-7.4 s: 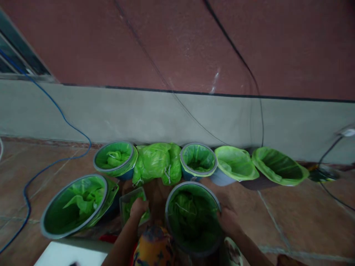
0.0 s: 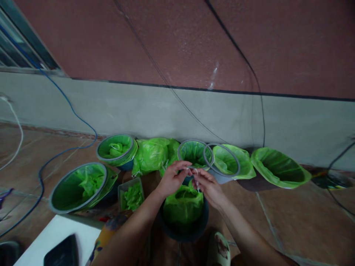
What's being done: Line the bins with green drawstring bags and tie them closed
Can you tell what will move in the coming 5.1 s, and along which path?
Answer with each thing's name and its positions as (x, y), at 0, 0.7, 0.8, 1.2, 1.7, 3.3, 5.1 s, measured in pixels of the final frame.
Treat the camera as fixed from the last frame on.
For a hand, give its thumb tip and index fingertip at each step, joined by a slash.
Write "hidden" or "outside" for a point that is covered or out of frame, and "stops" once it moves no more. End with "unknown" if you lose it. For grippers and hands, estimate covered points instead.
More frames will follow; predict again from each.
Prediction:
filled green drawstring bag: (184, 205) (190, 209) (190, 209) (191, 212) (186, 206) stops
left hand: (190, 171)/(193, 167) (195, 182)/(196, 191) (192, 180)/(193, 188) (205, 202)/(207, 207) (193, 182)/(193, 189) (182, 182)/(183, 186) (190, 187)/(190, 187)
right hand: (194, 176)/(192, 175) (211, 166)/(210, 165) (209, 166)/(208, 166) (200, 169)/(200, 168) (195, 186)/(196, 192) unknown

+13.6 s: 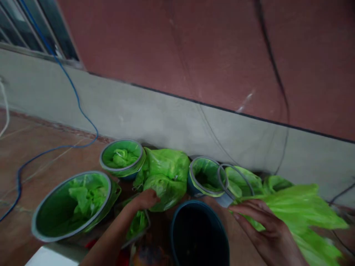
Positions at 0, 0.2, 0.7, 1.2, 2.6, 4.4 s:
empty green drawstring bag: (300, 218) outside hidden hidden hidden hidden
right hand: (238, 220)/(231, 211) (291, 241)/(270, 226) unknown

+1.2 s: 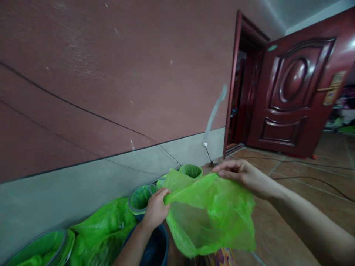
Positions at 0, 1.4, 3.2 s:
empty green drawstring bag: (210, 211) (218, 194) (210, 184)
left hand: (167, 204)/(172, 197) (183, 201)/(184, 186) (158, 197)/(160, 193)

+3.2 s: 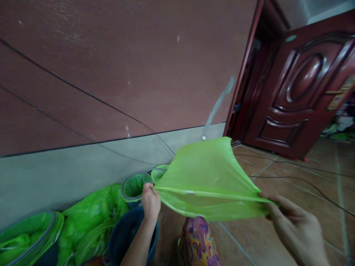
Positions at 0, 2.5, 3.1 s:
empty green drawstring bag: (208, 181) (226, 233) (194, 256)
left hand: (151, 190)/(154, 185) (187, 249)/(189, 240) (170, 260)/(170, 256)
right hand: (267, 202)/(261, 196) (210, 246)/(202, 228) (198, 231)/(199, 216)

